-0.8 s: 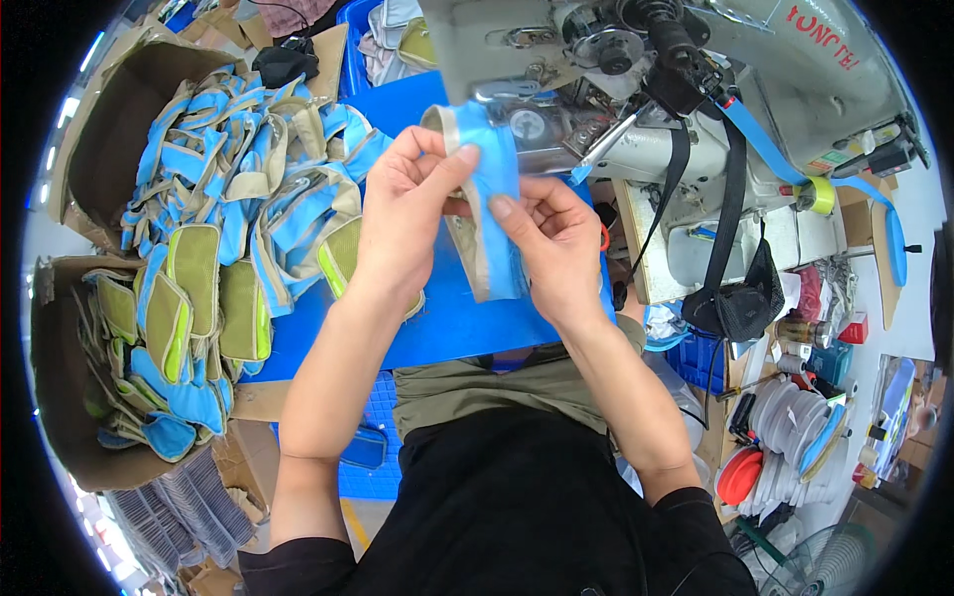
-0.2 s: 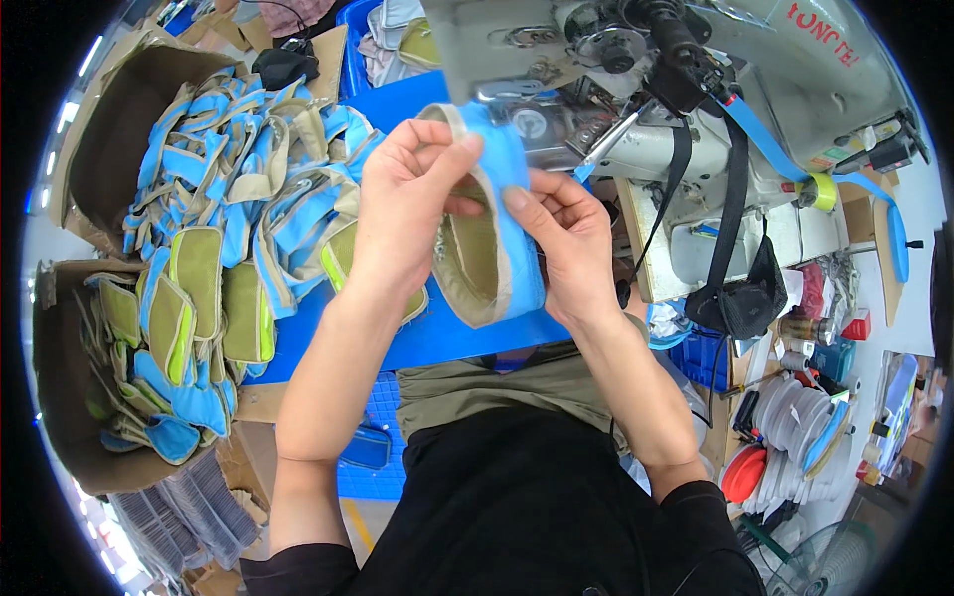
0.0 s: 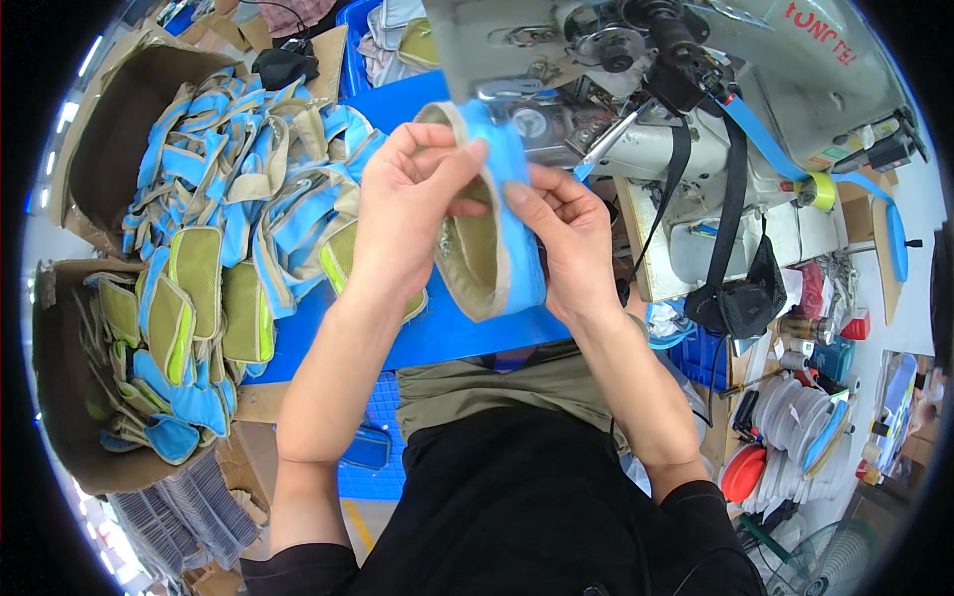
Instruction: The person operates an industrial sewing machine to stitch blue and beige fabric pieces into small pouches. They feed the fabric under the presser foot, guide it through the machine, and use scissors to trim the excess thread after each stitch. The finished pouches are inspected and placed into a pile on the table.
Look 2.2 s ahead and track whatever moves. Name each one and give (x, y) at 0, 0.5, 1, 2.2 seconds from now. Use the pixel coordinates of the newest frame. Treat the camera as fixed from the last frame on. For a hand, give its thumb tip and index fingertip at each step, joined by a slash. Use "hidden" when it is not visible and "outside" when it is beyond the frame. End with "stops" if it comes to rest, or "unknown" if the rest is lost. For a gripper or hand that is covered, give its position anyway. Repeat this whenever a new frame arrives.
left hand: (481, 146)/(459, 141) (484, 166)/(461, 150) (477, 161)/(455, 144) (486, 159)/(457, 145)

